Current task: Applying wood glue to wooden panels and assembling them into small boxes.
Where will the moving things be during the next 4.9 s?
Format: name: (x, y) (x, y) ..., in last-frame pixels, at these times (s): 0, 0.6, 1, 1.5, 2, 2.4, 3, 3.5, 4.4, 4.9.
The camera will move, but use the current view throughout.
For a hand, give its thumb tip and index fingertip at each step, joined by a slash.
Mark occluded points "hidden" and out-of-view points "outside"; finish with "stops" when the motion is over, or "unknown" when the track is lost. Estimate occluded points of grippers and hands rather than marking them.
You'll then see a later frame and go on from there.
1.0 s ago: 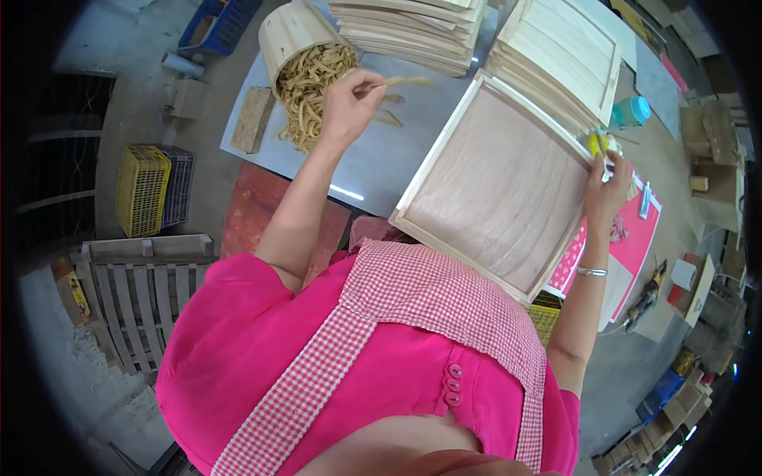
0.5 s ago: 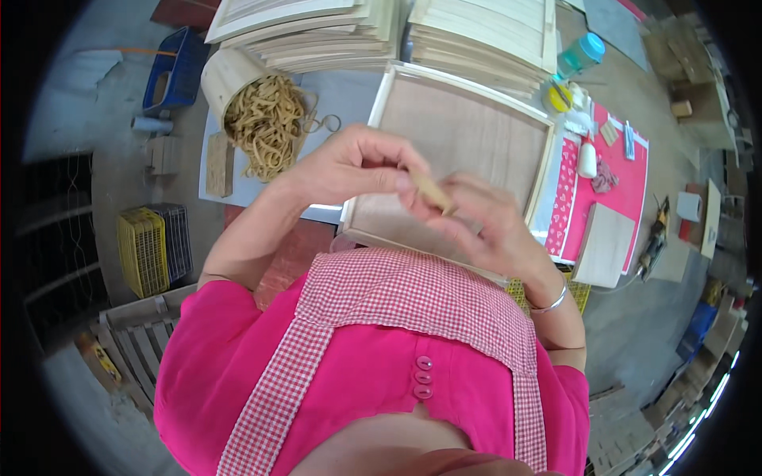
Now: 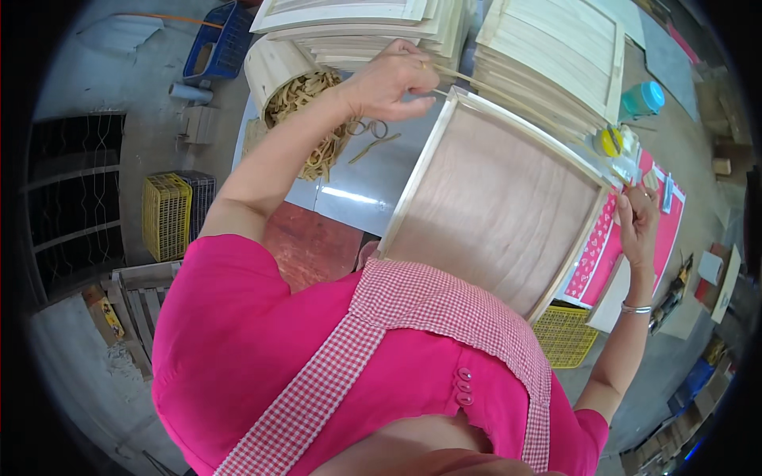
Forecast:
tan rubber band: (514, 104) (424, 112) (405, 150) (444, 293) (451, 277) hidden hidden hidden hidden hidden
square wooden box with plywood panel: (495, 205) (495, 205) (495, 205) (481, 225) (484, 209) (489, 215) (477, 198) (483, 190) (504, 205) (502, 205)
left hand: (429, 111)/(413, 99) (383, 187)/(388, 175) (357, 251)/(379, 235) (365, 248)/(364, 239) (372, 226)/(379, 212) (482, 283)/(511, 269) (543, 281)/(561, 263) (561, 212)/(566, 186) (521, 113)/(508, 85) (474, 107)/(458, 111)
right hand: (618, 199)/(631, 217) (578, 283)/(591, 286) (532, 332)/(552, 311) (523, 327)/(533, 330) (524, 309)/(537, 306) (520, 300)/(540, 286) (509, 297)/(525, 288) (584, 246)/(581, 242) (591, 124)/(597, 131) (473, 75)/(505, 100)

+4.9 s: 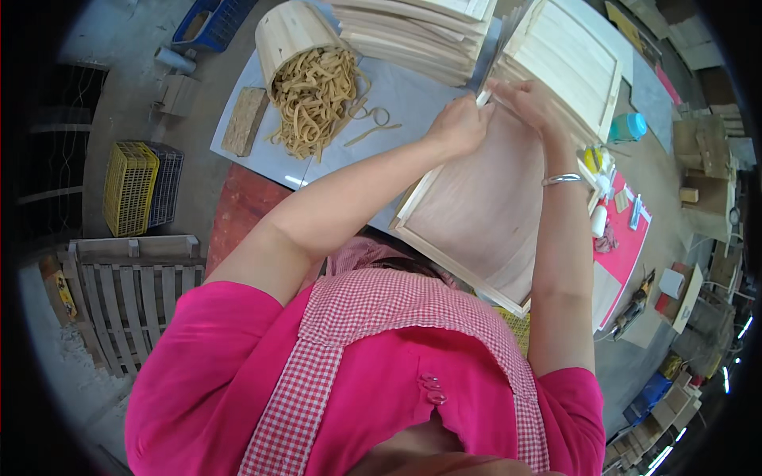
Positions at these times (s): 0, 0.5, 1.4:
square wooden box with plywood panel: (494, 202) (498, 199) (513, 188)
left hand: (491, 106)/(471, 108) (489, 100)/(481, 104) (469, 124)/(467, 120)
right hand: (492, 79)/(515, 106) (500, 106)/(511, 91) (580, 224)/(585, 221)

